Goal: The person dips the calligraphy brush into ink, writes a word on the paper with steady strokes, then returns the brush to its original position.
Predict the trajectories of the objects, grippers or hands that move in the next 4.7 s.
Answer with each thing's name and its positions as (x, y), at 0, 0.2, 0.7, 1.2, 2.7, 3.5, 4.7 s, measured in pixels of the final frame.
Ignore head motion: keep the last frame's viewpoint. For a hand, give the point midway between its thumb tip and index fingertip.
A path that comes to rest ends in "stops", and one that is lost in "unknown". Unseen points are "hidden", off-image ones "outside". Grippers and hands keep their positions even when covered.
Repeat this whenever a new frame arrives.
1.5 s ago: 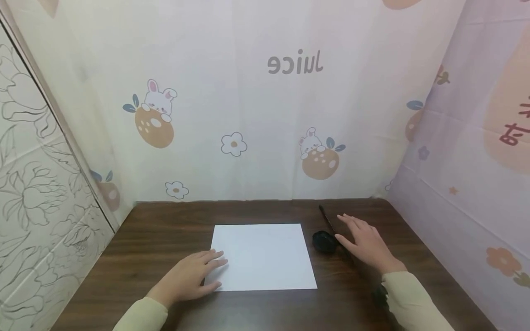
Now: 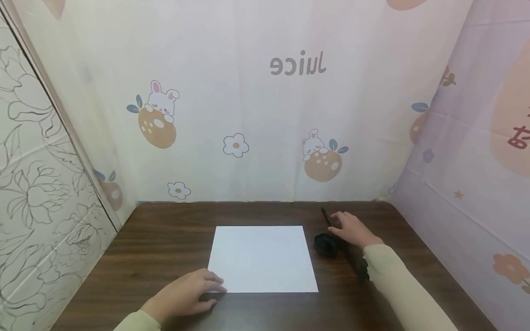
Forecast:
black calligraphy brush: (337, 236) (337, 237) (338, 237) (338, 236) (340, 220) (340, 205) (337, 206)
right hand: (340, 226) (339, 226) (339, 226) (340, 228) (344, 206) (349, 194) (348, 198)

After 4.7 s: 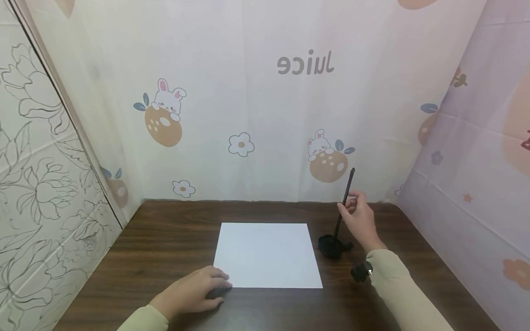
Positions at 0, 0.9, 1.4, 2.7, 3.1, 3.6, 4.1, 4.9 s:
black calligraphy brush: (343, 207) (345, 208) (349, 207) (355, 207) (356, 206) stops
right hand: (354, 200) (357, 201) (362, 198) (370, 198) (371, 197) (372, 196) stops

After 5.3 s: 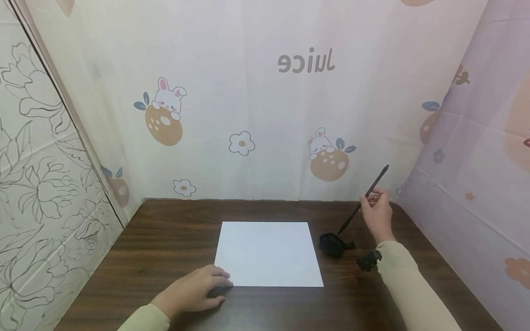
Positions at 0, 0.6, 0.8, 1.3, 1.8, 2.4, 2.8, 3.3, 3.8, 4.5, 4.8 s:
black calligraphy brush: (362, 201) (363, 197) (362, 195) (351, 191) (336, 188) (315, 190) (299, 189) (279, 192) (257, 195) (240, 201) (237, 203)
right hand: (378, 193) (378, 190) (376, 188) (363, 185) (347, 184) (324, 185) (308, 186) (286, 189) (264, 192) (246, 199) (243, 200)

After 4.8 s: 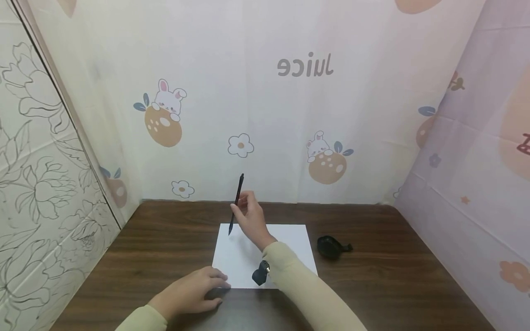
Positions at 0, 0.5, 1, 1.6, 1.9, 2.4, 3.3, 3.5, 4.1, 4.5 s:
black calligraphy brush: (236, 204) (231, 206) (230, 208) (229, 209) (229, 209) (229, 209) (227, 211) stops
right hand: (242, 202) (236, 204) (234, 206) (234, 208) (234, 208) (234, 208) (232, 209) stops

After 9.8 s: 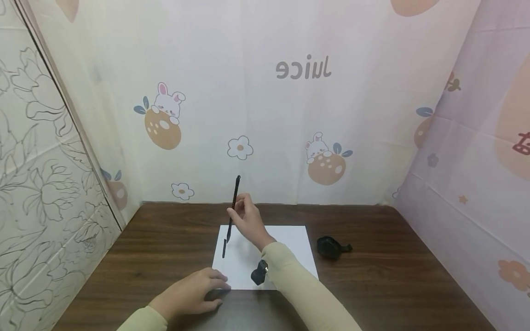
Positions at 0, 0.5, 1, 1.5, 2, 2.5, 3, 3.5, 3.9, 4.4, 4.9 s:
black calligraphy brush: (234, 208) (234, 209) (234, 210) (234, 211) (234, 212) (234, 212) (234, 213) (235, 215) stops

